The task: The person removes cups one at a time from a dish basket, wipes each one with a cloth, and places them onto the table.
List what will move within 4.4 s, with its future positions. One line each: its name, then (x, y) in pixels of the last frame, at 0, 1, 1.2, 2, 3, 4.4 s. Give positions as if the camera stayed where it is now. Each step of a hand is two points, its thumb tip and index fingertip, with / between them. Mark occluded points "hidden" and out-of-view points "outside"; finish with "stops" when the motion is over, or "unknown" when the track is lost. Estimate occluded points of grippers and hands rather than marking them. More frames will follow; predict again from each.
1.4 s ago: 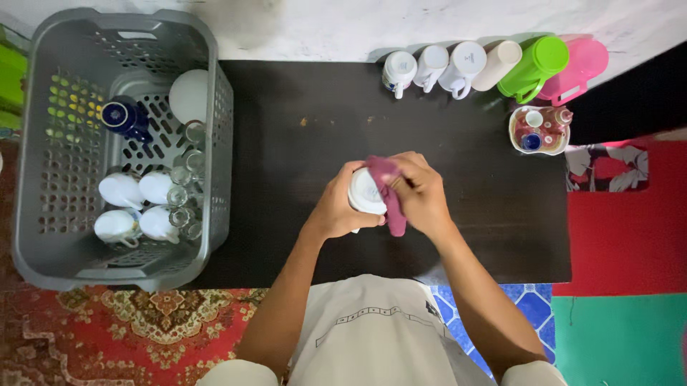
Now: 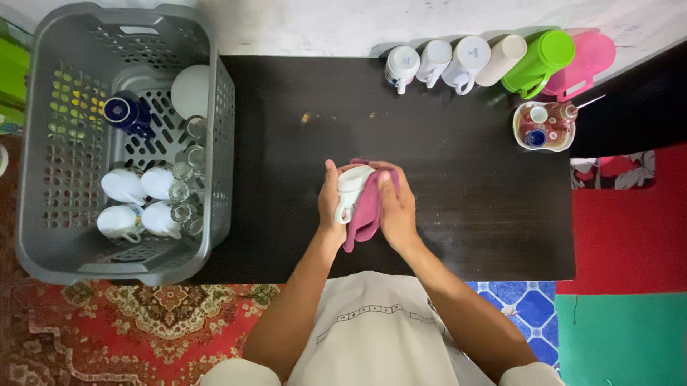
white floral cup: (353, 191) (367, 171) (365, 171) (365, 172) (363, 173) (357, 185)
pink cloth: (368, 207) (375, 190) (378, 191) (383, 185) (385, 166) (378, 164)
left hand: (327, 165)/(360, 167) (346, 172)/(354, 147) (345, 167)/(359, 142) (363, 169)/(357, 151) (334, 163)/(350, 151) (332, 165)/(351, 161)
right hand: (385, 175)/(372, 166) (355, 188)/(386, 149) (372, 180)/(383, 153) (383, 175)/(396, 143) (381, 187)/(392, 153) (376, 185)/(381, 154)

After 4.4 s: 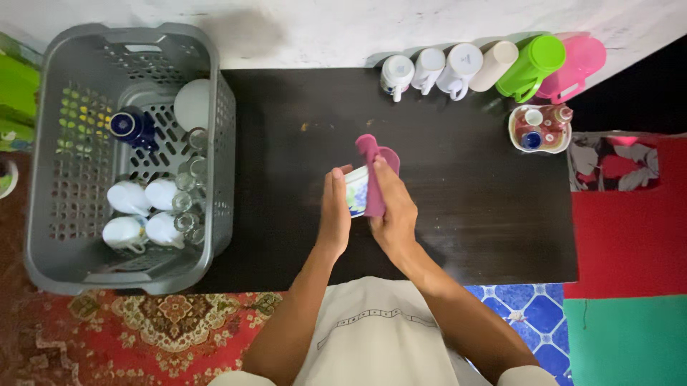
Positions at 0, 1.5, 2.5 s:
white floral cup: (357, 192) (346, 189) (372, 183)
left hand: (333, 174)/(351, 169) (327, 169)/(348, 163) (368, 182)/(363, 167)
right hand: (376, 191)/(379, 161) (362, 202)/(352, 174) (393, 180)/(389, 155)

